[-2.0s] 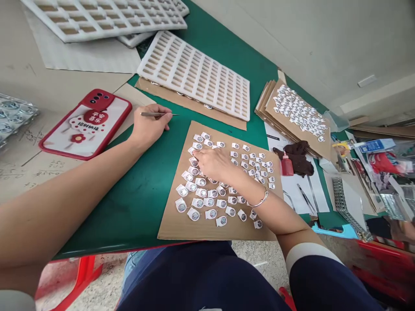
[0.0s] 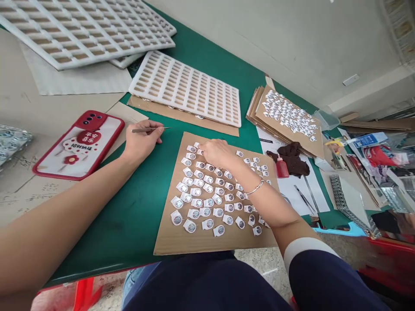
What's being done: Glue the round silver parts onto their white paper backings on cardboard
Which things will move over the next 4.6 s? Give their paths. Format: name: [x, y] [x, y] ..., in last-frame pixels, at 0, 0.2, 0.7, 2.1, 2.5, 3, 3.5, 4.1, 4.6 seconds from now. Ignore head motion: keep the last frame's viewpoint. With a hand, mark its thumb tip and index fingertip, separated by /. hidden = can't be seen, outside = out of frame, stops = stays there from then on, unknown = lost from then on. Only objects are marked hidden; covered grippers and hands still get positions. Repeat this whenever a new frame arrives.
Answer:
slim metal tweezers: [147, 130] [147, 128] [146, 129] [161, 138] [189, 135] stops
small silver part on white backing: hidden hidden hidden hidden hidden [214, 155] [211, 151] [193, 143] [194, 143]
left hand: [164, 127]/[164, 128] [164, 126]/[164, 127] [164, 127]/[164, 127] [154, 133]/[161, 129] [208, 152]/[204, 149] [217, 162]/[215, 157] [218, 149]/[214, 148] [194, 135]/[202, 138] [197, 127]/[208, 141]
right hand: [207, 149]/[200, 151] [213, 147]/[202, 145] [210, 156]/[202, 155] [256, 146]/[251, 144] [291, 154]/[289, 160] [296, 158]/[293, 161] [292, 158]/[290, 160] [284, 159]/[284, 161] [280, 161]/[281, 161]

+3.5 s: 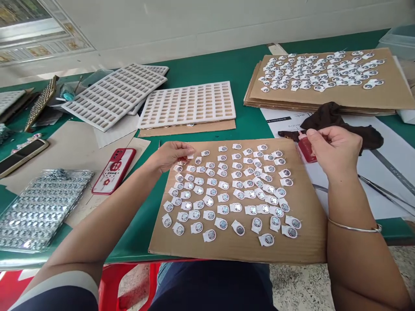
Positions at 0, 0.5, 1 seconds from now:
small silver part on white backing: [189, 155] [175, 153] [171, 153]
left hand: [196, 151]/[194, 152] [175, 145]/[182, 146] [171, 138]/[184, 147]
right hand: [309, 133]/[310, 136] [301, 138]/[304, 141] [299, 141]/[302, 141]

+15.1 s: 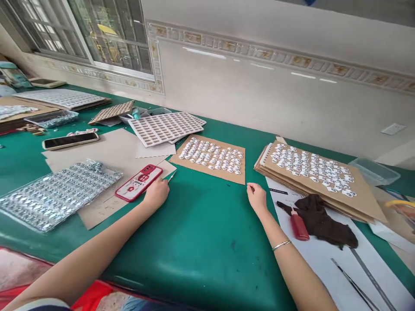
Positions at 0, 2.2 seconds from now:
left hand: [171, 187]/[167, 185] [178, 157]/[175, 157]

